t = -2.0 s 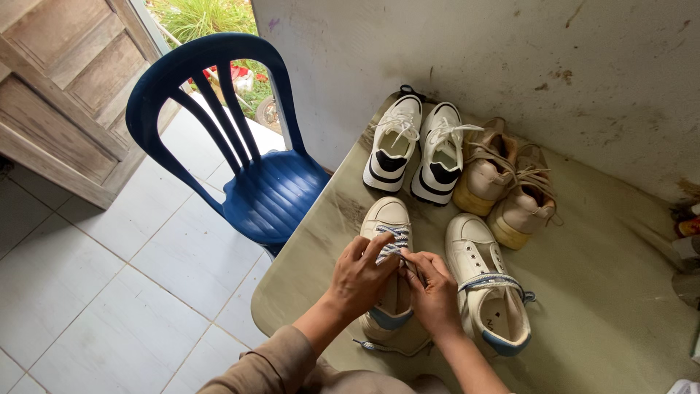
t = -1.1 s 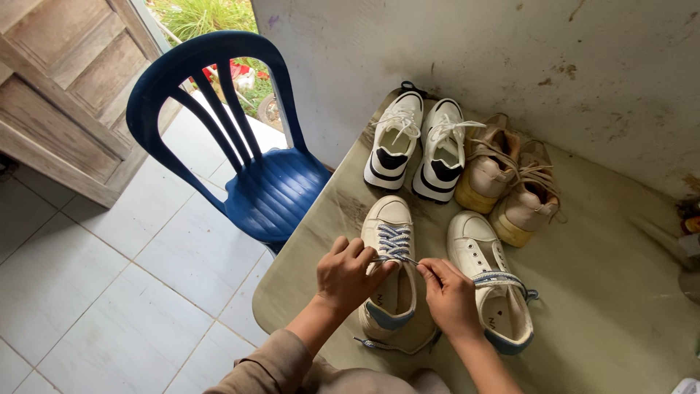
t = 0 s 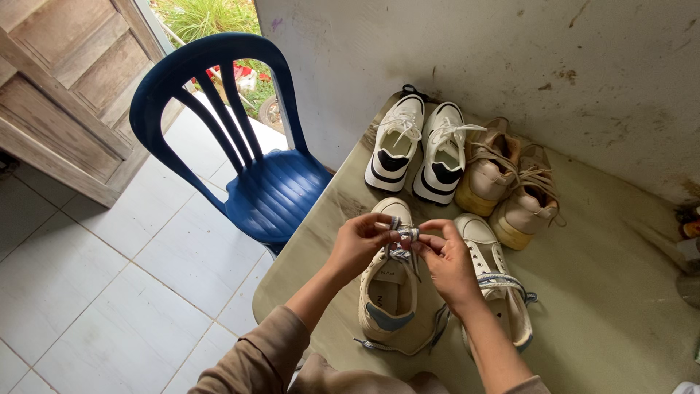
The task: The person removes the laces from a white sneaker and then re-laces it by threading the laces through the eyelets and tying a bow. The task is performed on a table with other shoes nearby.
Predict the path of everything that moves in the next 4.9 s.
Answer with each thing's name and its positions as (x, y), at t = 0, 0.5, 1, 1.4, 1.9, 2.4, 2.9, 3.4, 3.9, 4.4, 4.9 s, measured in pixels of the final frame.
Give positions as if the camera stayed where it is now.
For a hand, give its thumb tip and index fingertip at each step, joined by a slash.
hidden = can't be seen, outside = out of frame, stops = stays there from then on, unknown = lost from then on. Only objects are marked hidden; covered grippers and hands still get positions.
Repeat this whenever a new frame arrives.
left hand: (395, 231)/(396, 222) (395, 251)/(395, 238) (394, 251)/(398, 239) (388, 255)/(385, 245) (358, 256)/(360, 259) (383, 241)/(387, 233) (386, 247)/(391, 237) (389, 266)/(399, 249) (396, 260)/(385, 248) (374, 268)/(387, 247) (364, 262)/(370, 259)
right hand: (415, 242)/(414, 233) (408, 240)/(411, 234) (409, 248)/(398, 246) (424, 255)/(411, 246) (439, 256)/(434, 252) (417, 229)/(410, 222) (405, 275)/(417, 267) (396, 285)/(412, 269) (397, 282)/(414, 271) (410, 268)/(414, 259) (412, 259)/(418, 262)

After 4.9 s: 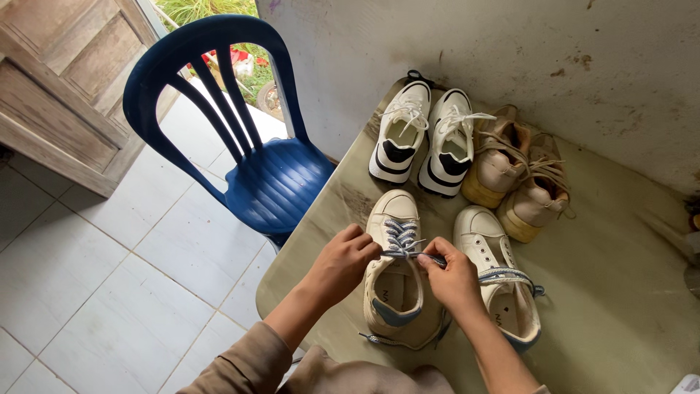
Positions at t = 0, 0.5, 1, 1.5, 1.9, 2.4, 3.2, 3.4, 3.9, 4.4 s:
left hand: (370, 260)/(376, 257) (355, 263)/(369, 255) (376, 260)/(375, 242) (387, 253)/(380, 249) (384, 253)/(379, 243) (374, 261)/(377, 255) (392, 250)/(395, 221) (389, 248)/(389, 246) (378, 254)/(378, 247) (380, 261)/(377, 261)
right hand: (419, 257)/(425, 259) (424, 261)/(429, 264) (429, 253)/(429, 252) (425, 255)/(427, 261) (393, 272)/(429, 244) (408, 257)/(404, 254) (440, 273)/(410, 256) (448, 273)/(414, 250) (411, 275)/(421, 263) (416, 260)/(422, 261)

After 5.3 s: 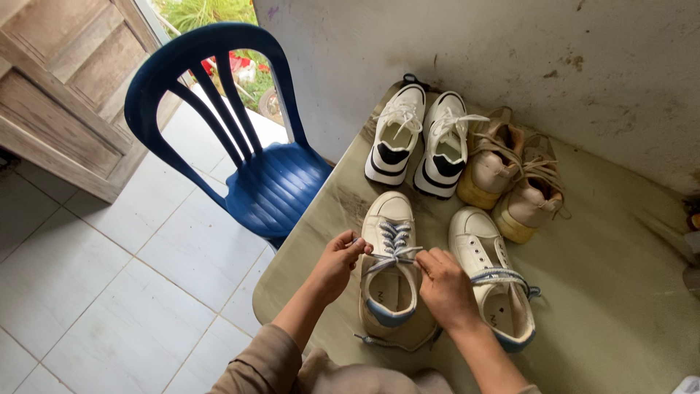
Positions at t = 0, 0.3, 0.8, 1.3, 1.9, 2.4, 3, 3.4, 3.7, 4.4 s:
white sneaker with blue heel: (388, 260) (391, 261) (399, 253) (393, 252) (389, 256) (387, 256) (399, 252) (398, 257) (396, 249) (458, 264)
blue and white shoelace: (395, 248) (396, 246) (403, 240) (398, 238) (393, 241) (387, 236) (402, 234) (402, 241) (400, 232) (460, 245)
unlaced white sneaker with blue heel and loose lace: (491, 277) (491, 277) (491, 277) (491, 277) (491, 277) (491, 277) (491, 277) (487, 280) (486, 272) (570, 248)
left hand: (364, 237)/(363, 246) (389, 282)/(377, 217) (382, 267)/(387, 220) (383, 260)/(383, 245) (377, 269)/(368, 245) (374, 266)/(366, 227) (388, 263)/(376, 205) (395, 275)/(356, 225) (381, 270)/(373, 250) (453, 300)/(423, 257)
right hand: (418, 262)/(416, 260) (405, 279)/(425, 246) (428, 278)/(444, 258) (414, 262)/(414, 248) (406, 281)/(405, 272) (402, 255)/(397, 247) (413, 282)/(423, 265) (500, 298)/(518, 263) (516, 298)/(517, 261) (643, 280)/(631, 256)

